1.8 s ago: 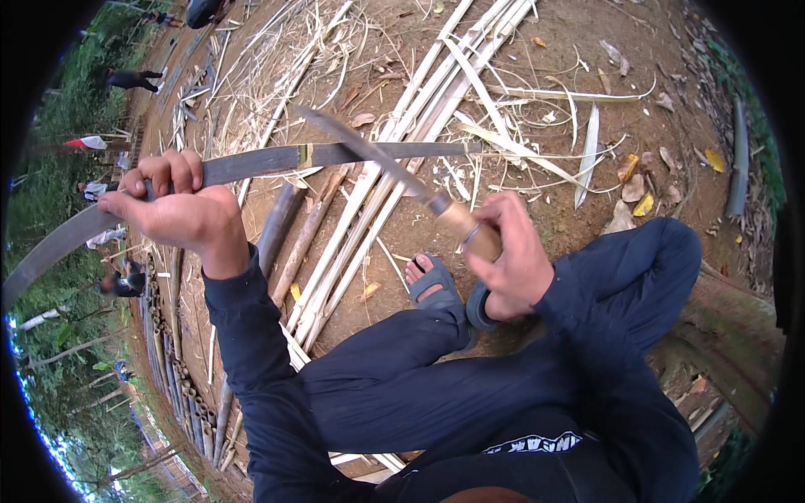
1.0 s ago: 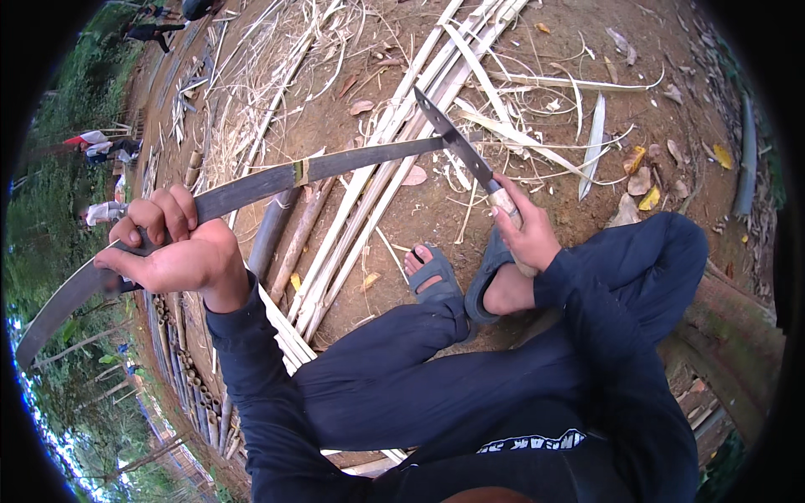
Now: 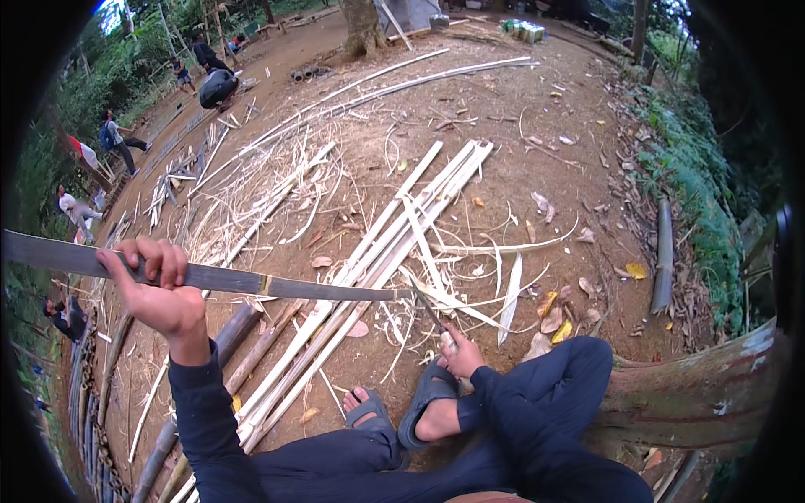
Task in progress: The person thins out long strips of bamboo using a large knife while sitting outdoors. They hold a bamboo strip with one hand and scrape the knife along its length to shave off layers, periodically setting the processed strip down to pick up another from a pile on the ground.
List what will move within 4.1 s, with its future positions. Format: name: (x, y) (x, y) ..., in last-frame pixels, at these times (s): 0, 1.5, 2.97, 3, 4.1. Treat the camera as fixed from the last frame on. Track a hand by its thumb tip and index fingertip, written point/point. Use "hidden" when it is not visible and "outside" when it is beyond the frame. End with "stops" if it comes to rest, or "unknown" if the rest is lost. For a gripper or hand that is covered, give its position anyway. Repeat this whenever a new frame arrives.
large knife with perforated blade: (434, 317) (391, 306) (392, 314) (382, 323) (458, 308)
bamboo strip with dark outer skin: (245, 282) (296, 247) (307, 275) (308, 274) (307, 262)
left hand: (102, 254)/(136, 262) (186, 206)/(219, 208) (170, 264)/(223, 260) (172, 262)/(224, 259) (167, 226)/(202, 236)
right hand: (443, 347)/(446, 326) (418, 381)/(424, 338) (430, 384)/(433, 338) (430, 385)/(432, 339) (467, 334)/(471, 311)

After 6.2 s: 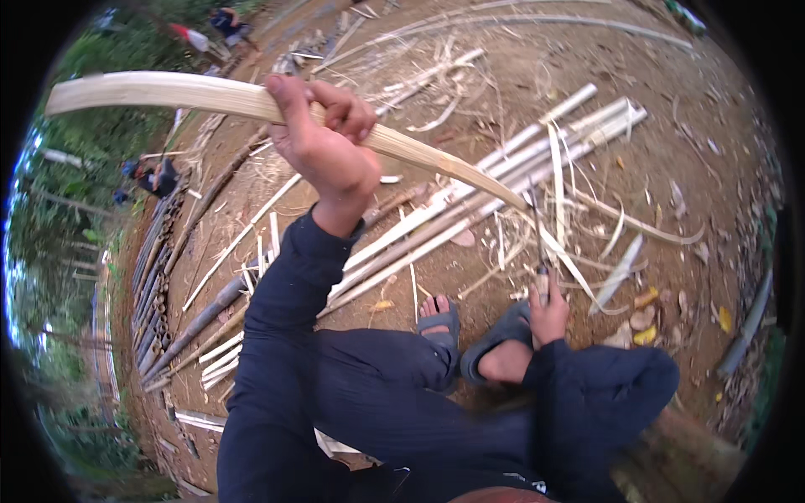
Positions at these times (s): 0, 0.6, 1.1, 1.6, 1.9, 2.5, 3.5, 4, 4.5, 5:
large knife with perforated blade: (540, 245) (521, 244) (551, 249) (528, 248) (529, 247) (533, 245) (522, 252) stops
bamboo strip with dark outer skin: (390, 142) (352, 162) (403, 152) (407, 158) (411, 157) (400, 158) (334, 184) (386, 197) (299, 30) hidden
left hand: (263, 81)/(311, 98) (266, 99)/(303, 125) (259, 95)/(296, 112) (251, 98)/(289, 112) (253, 99)/(290, 118) (250, 104)/(292, 126) (233, 119)/(245, 128) (320, 188)/(325, 200) (424, 327)/(425, 275) (406, 332)/(411, 293)
right hand: (540, 287)/(557, 266) (528, 290)/(542, 266) (542, 283)/(553, 268) (527, 283)/(541, 260) (531, 280)/(543, 259) (530, 284)/(544, 262) (508, 301)/(516, 287) (495, 346)/(500, 351) (322, 35)/(348, 17) (314, 119)/(320, 109)

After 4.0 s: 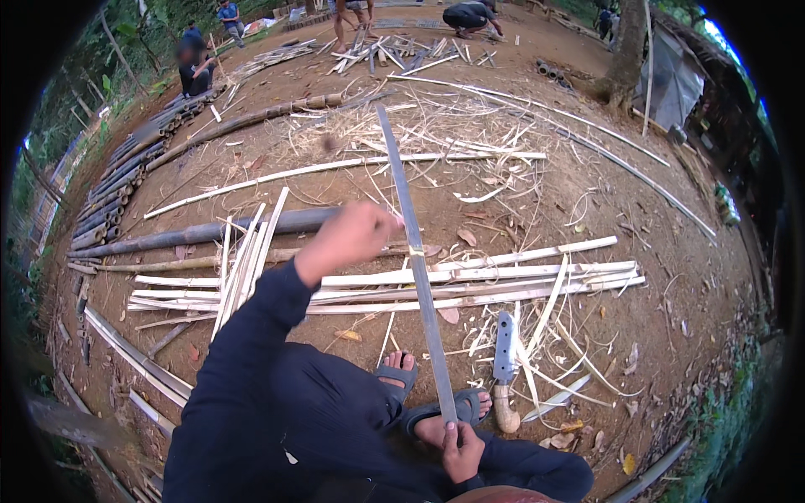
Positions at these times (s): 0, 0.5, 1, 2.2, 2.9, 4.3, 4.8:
bamboo strip with dark outer skin: (416, 254) (441, 50) hidden hidden hidden hidden hidden
long pale bamboo strip: hidden hidden hidden hidden hidden (246, 308) (264, 307)
left hand: (388, 225)/(381, 235) (451, 409)/(462, 366) (430, 407)/(434, 370) (423, 243)/(408, 214) (395, 129)/(427, 136) (248, 360)/(233, 351) (257, 363)/(250, 353)
right hand: (450, 424)/(450, 428) (457, 72)/(489, 76) (390, 136)/(399, 130) (376, 332)/(387, 318) (322, 451)/(299, 435) (326, 431)/(296, 428) (318, 432)/(292, 425)

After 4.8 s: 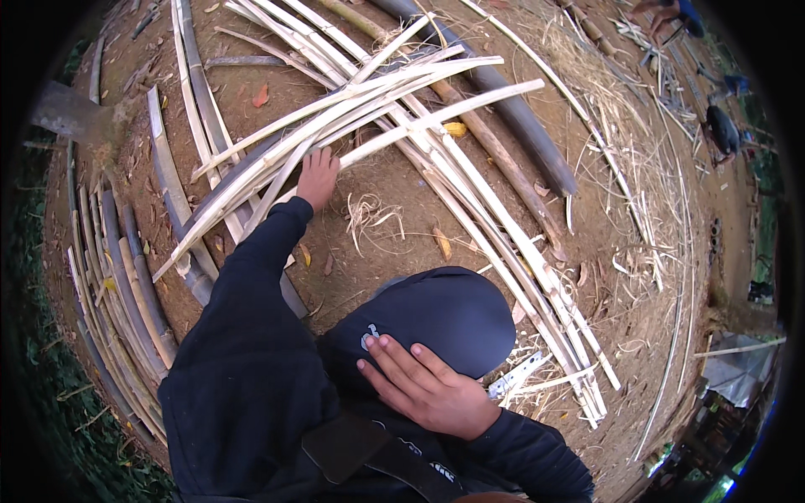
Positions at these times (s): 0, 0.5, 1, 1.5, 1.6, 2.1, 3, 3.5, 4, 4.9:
long pale bamboo strip: (396, 135) (443, 161) (443, 161) (443, 161) (443, 161) (443, 161) (443, 161) (443, 161) (458, 182) (481, 138)
short dark-backed bamboo strip: hidden hidden (396, 97) (396, 97) (396, 97) (397, 99) (425, 114) (584, 192) (603, 214) (521, 136)
narrow pale bamboo strip: (296, 141) (293, 137) (309, 117) (298, 93) stops
thin gray bamboo strip: (314, 107) (307, 106) (357, 83) (336, 36) stops
left hand: (330, 174)/(333, 159) (307, 146)/(291, 135) (276, 132)/(275, 128) (306, 128)/(299, 107) (315, 143)/(308, 119) (316, 148)/(309, 136) (338, 183)/(323, 173) (440, 216)/(424, 180) (471, 244)/(451, 211) (387, 215)/(377, 231)
right hand: (398, 394)/(371, 360) (382, 395)/(363, 361) (386, 399)/(365, 364) (376, 394)/(358, 360) (376, 395)/(359, 361) (371, 400)/(359, 365) (370, 400)/(358, 367) (589, 262)/(576, 249) (592, 223)/(566, 213) (574, 166)/(565, 158)

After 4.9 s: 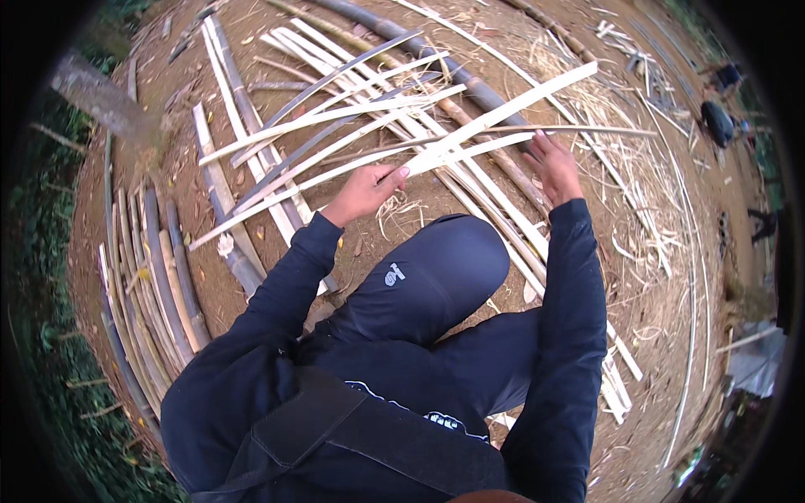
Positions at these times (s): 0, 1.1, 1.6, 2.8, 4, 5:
long pale bamboo strip: (484, 147) (560, 232) stops
short dark-backed bamboo strip: (497, 116) (448, 174) stops
thick bamboo strip with node: (321, 157) (346, 142) (352, 134) (700, 276) (677, 359) (663, 310)
left hand: (408, 171)/(401, 190) (358, 147)/(349, 136) (347, 152)/(337, 139) (623, 214)/(612, 228) (335, 148)/(327, 128) unknown
right hand: (543, 135)/(539, 135) (566, 301)/(576, 292) (560, 347)/(572, 340) (699, 245)/(694, 235) (643, 380)/(646, 377) (526, 366)/(528, 370)

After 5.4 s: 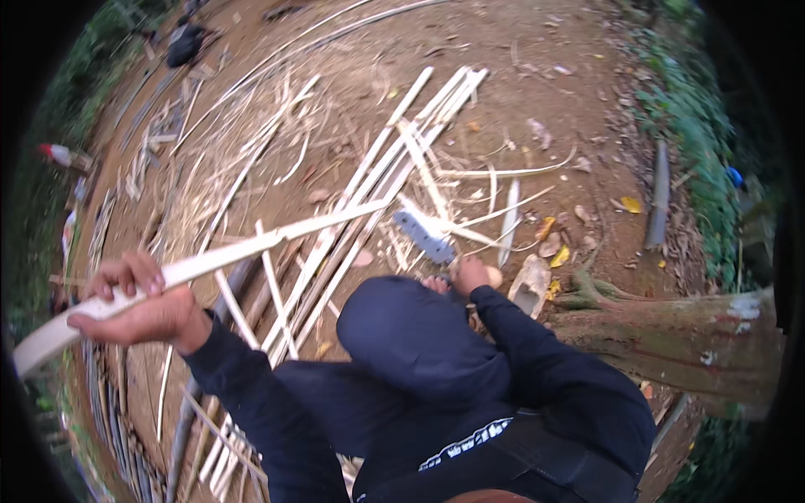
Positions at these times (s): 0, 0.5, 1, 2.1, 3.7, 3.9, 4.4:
large knife with perforated blade: (434, 244) (440, 235) (507, 187) (441, 215) (383, 221) (371, 182) (408, 221)
thick bamboo strip with node: (258, 244) (306, 200) (315, 204) (293, 211) (273, 192) (247, 157) (222, 170)
left hand: (67, 319)/(111, 289) (147, 209)/(188, 205) (187, 179)/(224, 189) (199, 189)/(244, 188) (245, 163)/(285, 168) (254, 158)/(284, 161) (229, 166)/(262, 172)
right hand: (454, 273)/(464, 263) (440, 270)/(457, 263) (489, 248)/(503, 237) (458, 260)/(459, 247) (406, 241)/(409, 235) (412, 241)/(411, 232) (439, 253)/(441, 256)

